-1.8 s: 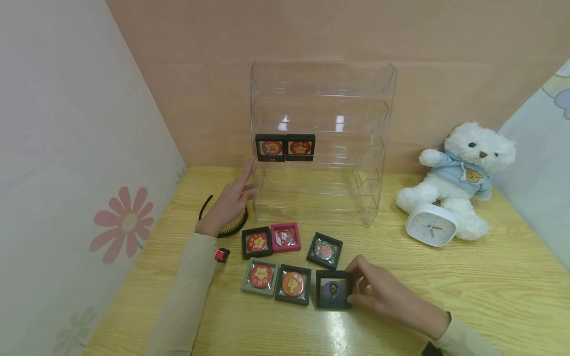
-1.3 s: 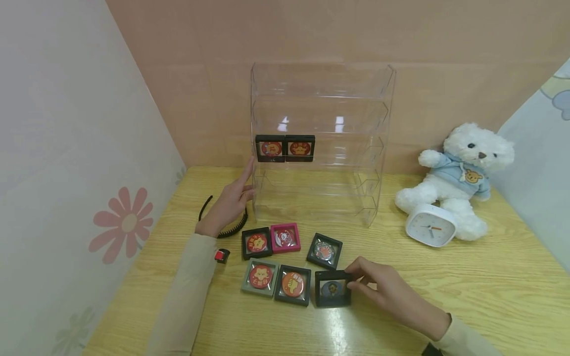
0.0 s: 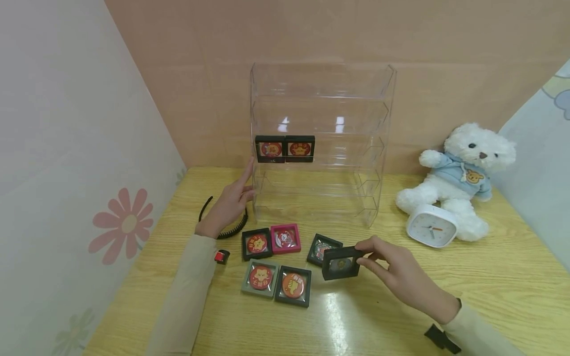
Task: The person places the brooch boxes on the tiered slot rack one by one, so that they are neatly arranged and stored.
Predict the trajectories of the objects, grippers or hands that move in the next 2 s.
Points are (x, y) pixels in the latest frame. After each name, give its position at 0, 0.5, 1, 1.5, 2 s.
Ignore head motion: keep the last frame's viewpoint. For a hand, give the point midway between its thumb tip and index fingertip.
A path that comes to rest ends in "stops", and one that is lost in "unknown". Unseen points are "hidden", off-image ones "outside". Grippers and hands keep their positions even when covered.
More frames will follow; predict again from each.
black box with blue brooch: (341, 263) (342, 245) (343, 229) (341, 215) (341, 203)
right hand: (363, 260) (366, 242) (365, 226) (364, 211) (364, 198)

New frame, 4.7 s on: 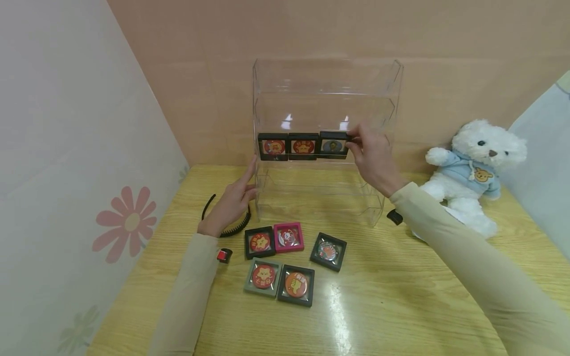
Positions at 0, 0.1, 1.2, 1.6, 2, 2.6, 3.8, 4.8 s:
right hand: (353, 138) (353, 139) (362, 133) (367, 154) (372, 175) (369, 231) (359, 262) (344, 257)

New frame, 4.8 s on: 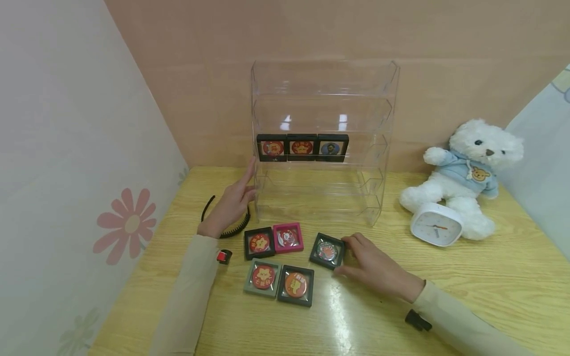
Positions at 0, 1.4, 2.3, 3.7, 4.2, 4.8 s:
black box with green and red floral brooch: (328, 252) (334, 250) (337, 252) (353, 225) (360, 205) (368, 176)
right hand: (343, 257) (351, 255) (354, 248) (374, 219) (384, 199) (394, 169)

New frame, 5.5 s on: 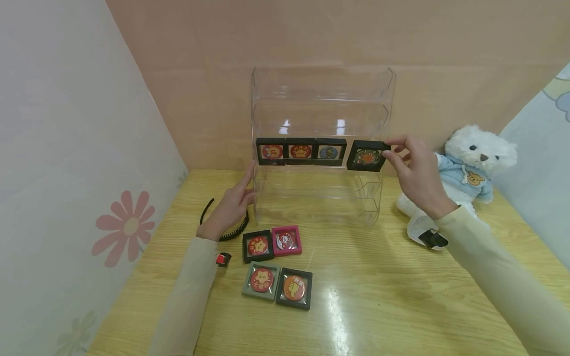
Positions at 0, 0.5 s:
black box with green and red floral brooch: (368, 156) (369, 143)
right hand: (392, 146) (394, 132)

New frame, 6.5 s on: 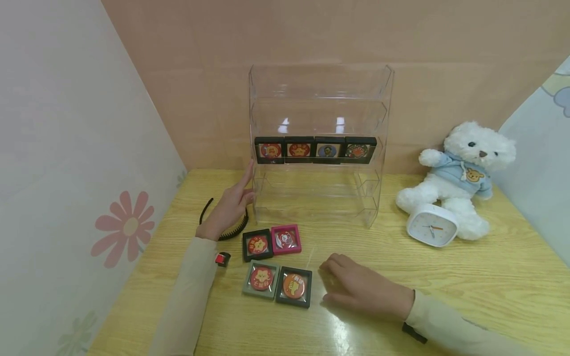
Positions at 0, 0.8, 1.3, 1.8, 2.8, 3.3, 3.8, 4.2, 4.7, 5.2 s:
black box with orange and yellow brooch: (294, 287) (294, 286) (295, 286) (295, 286) (299, 289) (299, 290) (299, 294) (299, 291) (302, 277) (306, 259)
right hand: (325, 288) (313, 290) (310, 293) (311, 291) (316, 291) (314, 285) (314, 288) (314, 287) (318, 274) (323, 257)

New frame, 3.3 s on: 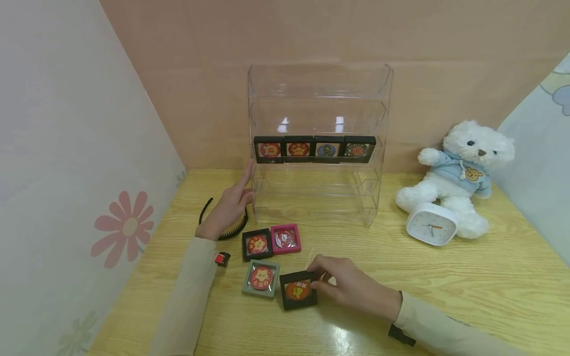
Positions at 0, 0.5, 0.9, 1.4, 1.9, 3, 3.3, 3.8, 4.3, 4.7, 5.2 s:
black box with orange and yellow brooch: (299, 290) (298, 293) (299, 290) (302, 276) (306, 258) (300, 218) (295, 208) (289, 189) (286, 178) (283, 174) (280, 170)
right hand: (314, 285) (313, 287) (314, 286) (318, 274) (322, 256) (317, 215) (312, 204) (305, 185) (300, 174) (297, 168) (294, 165)

